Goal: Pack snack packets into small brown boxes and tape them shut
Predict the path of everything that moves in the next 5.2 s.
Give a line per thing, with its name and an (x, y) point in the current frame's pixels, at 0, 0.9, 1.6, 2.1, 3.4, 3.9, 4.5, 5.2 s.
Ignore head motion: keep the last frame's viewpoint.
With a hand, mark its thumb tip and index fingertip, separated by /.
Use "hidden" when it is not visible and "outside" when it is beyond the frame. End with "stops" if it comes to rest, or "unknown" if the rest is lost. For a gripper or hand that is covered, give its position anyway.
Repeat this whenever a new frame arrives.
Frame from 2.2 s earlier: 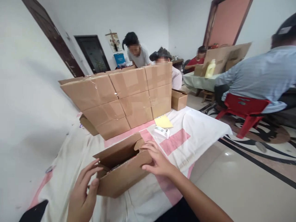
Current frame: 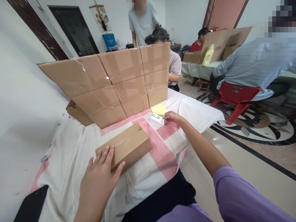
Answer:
small brown cardboard box: (124, 148) (122, 148) (123, 146) (129, 143) (133, 141) (135, 141) (135, 139) (137, 138)
left hand: (120, 161)/(111, 147) (121, 162)/(111, 148) (121, 160)/(111, 148) (120, 159)/(112, 148) (131, 161)/(124, 146) (133, 160)/(126, 147) stops
right hand: (161, 115)/(161, 116) (163, 117)/(162, 117) (163, 119)/(167, 120) (163, 117)/(162, 117) (129, 135)/(128, 132) (132, 136)/(127, 123) (131, 139)/(128, 133) (141, 142)/(134, 142)

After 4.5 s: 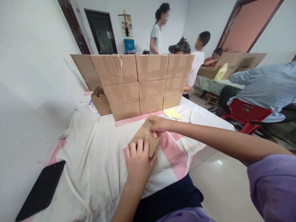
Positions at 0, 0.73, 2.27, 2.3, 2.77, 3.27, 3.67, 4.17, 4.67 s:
small brown cardboard box: (147, 136) (149, 135) hidden hidden hidden (130, 128) (133, 126) stops
yellow sticker sheet: (172, 113) (172, 113) (171, 112) (171, 112) (176, 113) (177, 114) (180, 115) (179, 112) (181, 118)
strip of clear tape: (149, 131) (151, 130) (138, 139) stops
right hand: (151, 132)/(148, 126) (161, 136)/(153, 136) (174, 113)/(176, 115) (174, 113)/(177, 115) (182, 113)/(185, 116) (182, 113)/(185, 114) (179, 109)/(179, 110) (179, 105)/(178, 105) (175, 109)/(175, 109)

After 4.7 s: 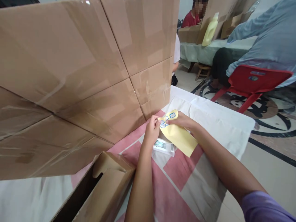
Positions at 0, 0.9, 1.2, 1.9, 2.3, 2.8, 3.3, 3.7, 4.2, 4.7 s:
small brown cardboard box: (99, 190) (99, 190) (99, 190) (99, 190) (99, 190) (99, 198) (106, 188) (106, 190) (106, 190) (95, 194)
yellow sticker sheet: (178, 134) (174, 133) (173, 134) (172, 127) (169, 129) (174, 125) stops
small blue-edged white label: hidden hidden hidden hidden hidden (130, 161) (93, 175) (97, 176) (98, 174) (91, 194)
left hand: (162, 120)/(161, 118) (162, 123)/(160, 117) (162, 121)/(159, 120) (160, 120)/(157, 120) (157, 148)/(154, 139) outside outside/(69, 219) (74, 207)/(81, 207) (74, 202)/(79, 207) outside/(70, 211)
right hand: (165, 124)/(165, 121) (165, 122)/(161, 116) (165, 122)/(162, 116) (165, 116)/(163, 109) (166, 117)/(166, 120) (129, 164)/(125, 162) (90, 175)/(84, 175) (99, 180)/(94, 182) (100, 176)/(95, 180) (95, 197)/(90, 204)

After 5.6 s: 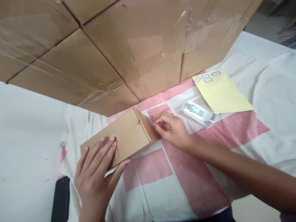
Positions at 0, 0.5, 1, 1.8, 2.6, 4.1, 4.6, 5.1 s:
small brown cardboard box: (123, 137) (121, 137) (121, 137) (123, 140) outside hidden hidden hidden
small brown cardboard box: hidden hidden hidden hidden hidden (53, 98) outside (139, 189)
small blue-edged white label: (153, 125) (150, 126) (151, 126) (153, 134) hidden hidden hidden hidden
left hand: (124, 157)/(117, 143) (122, 156)/(118, 142) (122, 157)/(118, 142) (121, 157)/(117, 146) (130, 156)/(134, 161) unknown
right hand: (157, 124)/(156, 127) (157, 133)/(154, 137) (158, 129)/(156, 125) (154, 148)/(148, 111) unknown

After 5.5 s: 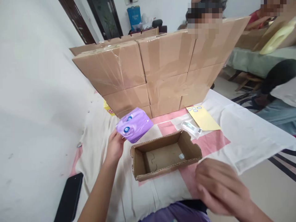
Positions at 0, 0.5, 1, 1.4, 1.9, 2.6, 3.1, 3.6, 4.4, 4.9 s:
small brown cardboard box: (165, 155) (165, 155) (158, 163) (157, 163) (158, 162) (161, 161) (160, 162) (157, 159) (164, 154) (162, 154)
purple soft packet: (135, 125) (159, 132) (159, 141) (159, 140) (159, 160) (163, 157) (163, 156) (163, 154) (163, 154) hidden
left hand: (124, 128)/(126, 126) (133, 140)/(128, 122) (143, 161)/(138, 134) (147, 176)/(144, 165) (152, 184)/(135, 148) (151, 185)/(132, 153) (150, 184)/(131, 153) (146, 182)/(129, 151) (146, 160)/(135, 142) (159, 170)/(156, 153)
right hand: (194, 179)/(187, 182) (169, 149)/(157, 121) (170, 152)/(150, 126) (170, 148)/(147, 125) (172, 167)/(159, 155) (169, 155)/(168, 154) (170, 154)/(172, 155) unknown

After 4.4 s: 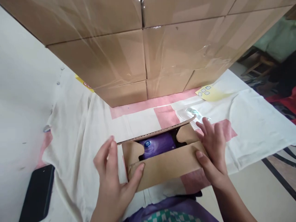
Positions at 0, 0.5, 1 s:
small brown cardboard box: (164, 157) (160, 153) (159, 151)
left hand: (137, 162)/(118, 143) (154, 174)/(153, 154) (148, 165)/(149, 150)
right hand: (199, 149)/(216, 125) (202, 151)/(189, 144) (212, 115)/(208, 113)

